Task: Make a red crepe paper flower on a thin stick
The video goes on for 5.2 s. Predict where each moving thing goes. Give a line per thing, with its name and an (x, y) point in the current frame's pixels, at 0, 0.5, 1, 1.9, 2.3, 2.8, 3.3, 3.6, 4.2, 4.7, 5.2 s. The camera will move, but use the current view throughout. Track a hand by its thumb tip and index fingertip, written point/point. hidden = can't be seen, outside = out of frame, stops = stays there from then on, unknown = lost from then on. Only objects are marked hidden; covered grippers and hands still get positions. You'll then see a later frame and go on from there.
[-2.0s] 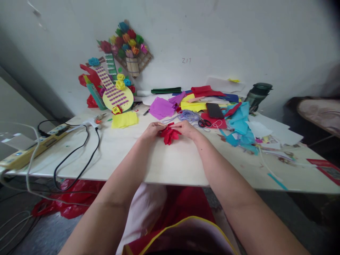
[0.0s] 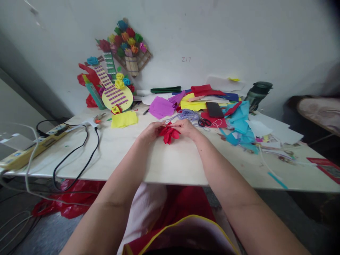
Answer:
red crepe paper flower: (168, 133) (169, 132) (170, 134) (169, 132) (170, 132) (169, 131) (169, 129) (166, 125) (170, 120) (171, 126) (172, 134)
thin wooden stick: (173, 126) (174, 125) (172, 124) (174, 124) (174, 124) (176, 123) (182, 123) (187, 121) (179, 113) (178, 114) (174, 120)
left hand: (166, 123)/(167, 125) (167, 125)/(169, 125) (169, 129)/(170, 126) (168, 125)/(168, 127) (168, 125)/(168, 126) (167, 124)/(168, 125) (166, 123)/(167, 124) (163, 120)/(164, 122) (162, 117)/(165, 115) (163, 117)/(164, 113) (169, 124)/(168, 125)
right hand: (172, 127)/(167, 127) (172, 126)/(167, 126) (172, 127)/(167, 126) (172, 127)/(168, 125) (172, 126)/(169, 125) (173, 126)/(171, 125) (178, 124)/(177, 124) (182, 123)/(183, 124) (178, 119)/(179, 121) (177, 120)/(181, 123) (174, 126)/(182, 127)

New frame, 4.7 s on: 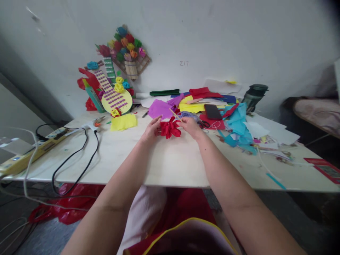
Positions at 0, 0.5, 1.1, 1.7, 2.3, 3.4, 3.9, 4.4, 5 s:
red crepe paper flower: (170, 128) (171, 137) (170, 137) (164, 132) (164, 129) (171, 136) (171, 136) (171, 137) (168, 134)
thin wooden stick: (176, 116) (173, 123) (172, 122) (176, 117) (172, 119) stops
left hand: (162, 120)/(163, 116) (168, 127)/(168, 128) (167, 131)/(168, 127) (162, 126)/(160, 122) (160, 125)/(157, 120) (168, 133)/(170, 122) (168, 132)/(169, 129) (171, 130)/(166, 133) (167, 128)/(165, 131)
right hand: (176, 122)/(180, 125) (173, 128)/(181, 130) (173, 127)/(178, 130) (175, 122)/(180, 128) (172, 128)/(175, 127) (173, 126)/(175, 127) (171, 128)/(174, 129) (171, 126)/(172, 127) (175, 122)/(173, 127)

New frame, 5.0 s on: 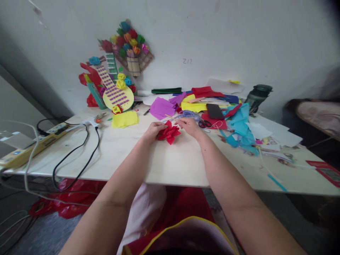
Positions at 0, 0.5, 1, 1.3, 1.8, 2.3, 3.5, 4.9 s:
thin wooden stick: (172, 119) (174, 126) (175, 128) (176, 129) (175, 122) (173, 121) (173, 124) (174, 128)
left hand: (169, 127)/(166, 130) (171, 130)/(166, 133) (171, 132)/(168, 134) (171, 130)/(170, 132) (165, 125)/(167, 124) (164, 125)/(165, 122) (169, 127)/(167, 126) (168, 127)/(167, 129)
right hand: (176, 120)/(175, 125) (176, 125)/(173, 126) (175, 128)/(171, 129) (175, 128)/(171, 129) (174, 124)/(170, 122) (175, 123)/(171, 120) (173, 125)/(169, 122) (172, 129)/(166, 127)

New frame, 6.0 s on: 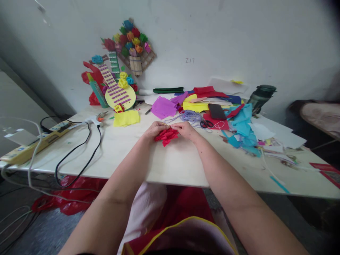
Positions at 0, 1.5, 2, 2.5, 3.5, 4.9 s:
thin wooden stick: (175, 127) (173, 127) (174, 128) (174, 127) (178, 132) (183, 133)

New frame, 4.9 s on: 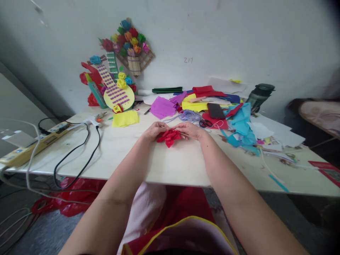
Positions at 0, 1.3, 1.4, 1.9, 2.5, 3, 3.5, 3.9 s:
thin wooden stick: (182, 133) (177, 128) (177, 128) (176, 128) (177, 128) (180, 133) stops

